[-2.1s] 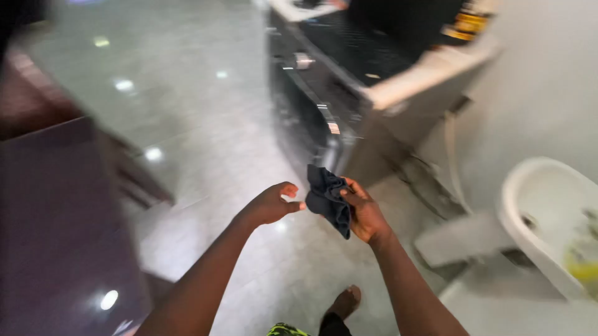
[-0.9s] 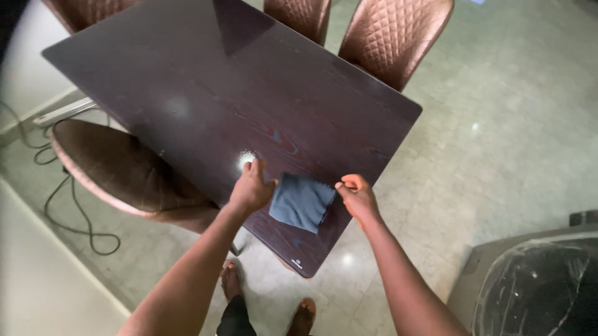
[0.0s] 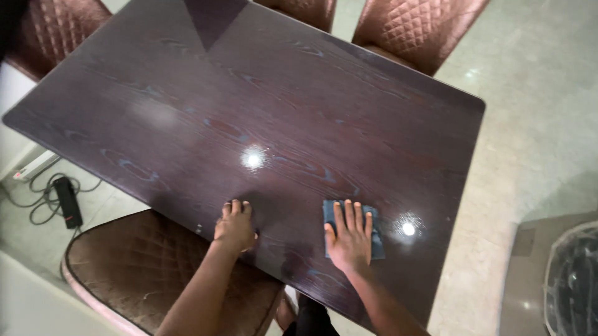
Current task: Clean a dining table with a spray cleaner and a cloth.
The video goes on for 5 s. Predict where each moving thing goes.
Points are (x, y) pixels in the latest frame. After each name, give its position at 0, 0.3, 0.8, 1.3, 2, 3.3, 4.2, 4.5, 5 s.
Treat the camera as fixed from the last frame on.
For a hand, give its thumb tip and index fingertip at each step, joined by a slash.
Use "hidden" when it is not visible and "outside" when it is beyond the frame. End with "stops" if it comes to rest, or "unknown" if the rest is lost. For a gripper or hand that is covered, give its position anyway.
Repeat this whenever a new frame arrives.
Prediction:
blue cloth: (354, 229) (354, 230) (356, 227) (352, 224) (362, 207) (334, 222) (335, 220) (335, 219) (337, 215)
left hand: (256, 237)/(245, 200) (256, 244)/(247, 208) (245, 242)/(235, 211) (219, 234)/(196, 194) (225, 237)/(200, 197) (238, 225)/(217, 188) (213, 198)/(206, 157) (210, 201)/(207, 159) (211, 203)/(207, 159)
right hand: (327, 226)/(339, 203) (329, 225)/(341, 203) (331, 221)/(344, 200) (326, 222)/(338, 198) (339, 205)/(349, 183) (316, 211)/(333, 193) (315, 207)/(335, 191) (316, 206)/(335, 190) (317, 203)/(337, 187)

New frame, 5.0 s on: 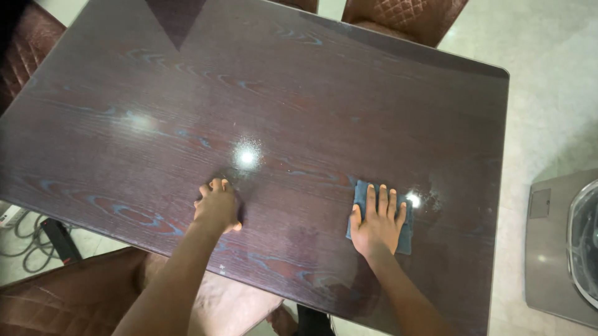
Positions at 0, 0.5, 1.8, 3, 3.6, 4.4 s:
blue cloth: (380, 217) (375, 201) (337, 188) outside outside outside
brown quilted dining chair: (140, 299) (140, 299) (140, 299) outside outside outside
left hand: (238, 230)/(223, 181) (242, 231)/(226, 182) (249, 235)/(233, 184) outside outside outside
right hand: (355, 208)/(373, 186) (354, 189)/(372, 168) (313, 186)/(325, 162) outside outside outside

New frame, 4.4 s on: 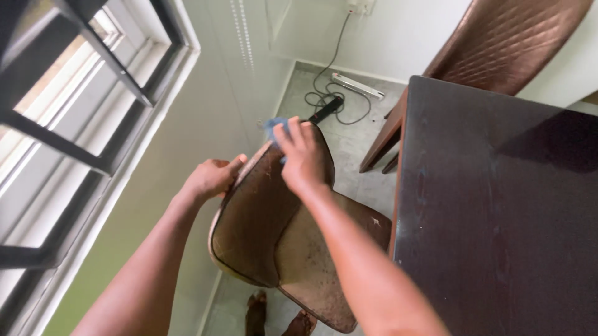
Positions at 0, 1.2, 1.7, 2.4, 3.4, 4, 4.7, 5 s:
blue cloth: (278, 133) (259, 245) outside outside outside outside outside outside
brown quilted dining chair: (285, 229) (284, 248) (286, 250) (286, 250) (286, 250) hidden hidden hidden
left hand: (244, 158)/(235, 180) (243, 220)/(217, 188) (346, 272)/(350, 247) outside outside outside outside outside
right hand: (292, 153)/(279, 125) (265, 259)/(261, 232) outside/(456, 334) outside outside outside outside outside

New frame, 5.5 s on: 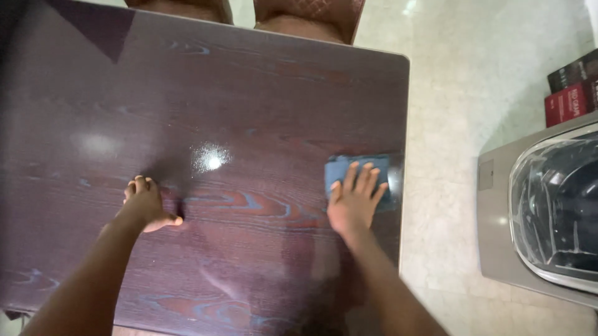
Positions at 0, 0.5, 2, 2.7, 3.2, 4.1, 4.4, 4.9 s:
blue cloth: (358, 180) (321, 185) (314, 170) (304, 132) (258, 121) (269, 124) (262, 129) (265, 139)
left hand: (181, 225)/(150, 179) (170, 224)/(149, 192) (147, 216)/(144, 183) (162, 116)/(147, 92) (152, 128)/(139, 104) (131, 110)/(123, 90) (131, 111)/(128, 97) (140, 120)/(130, 95)
right hand: (339, 183)/(360, 166) (301, 200)/(311, 174) (297, 182)/(307, 157) (276, 124)/(294, 108) (229, 130)/(241, 106) (249, 129)/(257, 106) (241, 137)/(251, 116) (244, 141)/(265, 125)

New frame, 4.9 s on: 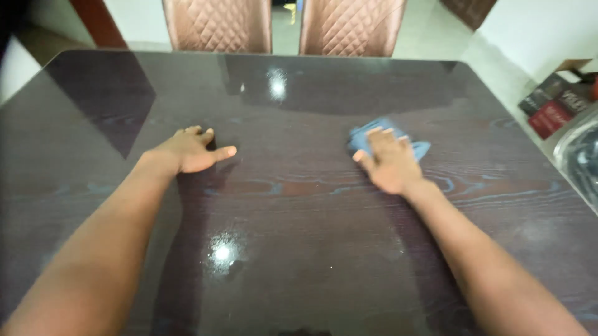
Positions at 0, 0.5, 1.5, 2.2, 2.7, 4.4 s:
blue cloth: (383, 145) (234, 216) (238, 158) (172, 238) (546, 247) (552, 326)
left hand: (232, 147)/(208, 126) (228, 141)/(216, 137) (209, 151)/(209, 147) (199, 152)/(203, 144) (209, 151)/(205, 143) (197, 154)/(173, 133)
right hand: (365, 150)/(382, 126) (218, 220)/(216, 190) (214, 159)/(214, 128) (123, 272)/(144, 257) (504, 239)/(505, 216) outside/(520, 312)

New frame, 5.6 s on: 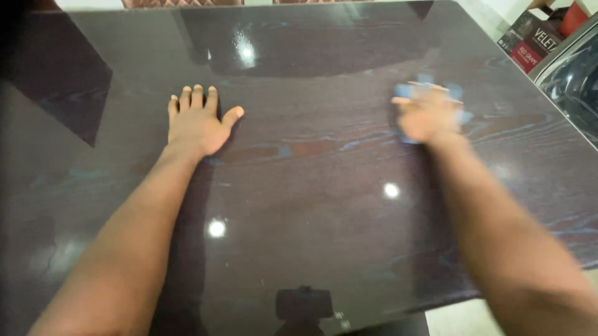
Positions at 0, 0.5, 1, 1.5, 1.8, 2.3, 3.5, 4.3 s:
blue cloth: (430, 108) (484, 125) (331, 156) (377, 114) (364, 158) (344, 134) (565, 127) (587, 161)
left hand: (240, 109)/(211, 86) (245, 111)/(218, 87) (241, 110)/(215, 88) (246, 110)/(222, 89) (240, 111)/(217, 91) (240, 109)/(215, 88) (256, 107)/(230, 83) (252, 110)/(226, 88)
right hand: (401, 106)/(411, 97) (460, 122)/(459, 109) (324, 162)/(327, 130) (355, 120)/(369, 107) (366, 181)/(361, 166) (339, 138)/(344, 116) (531, 115)/(539, 107) (566, 164)/(566, 152)

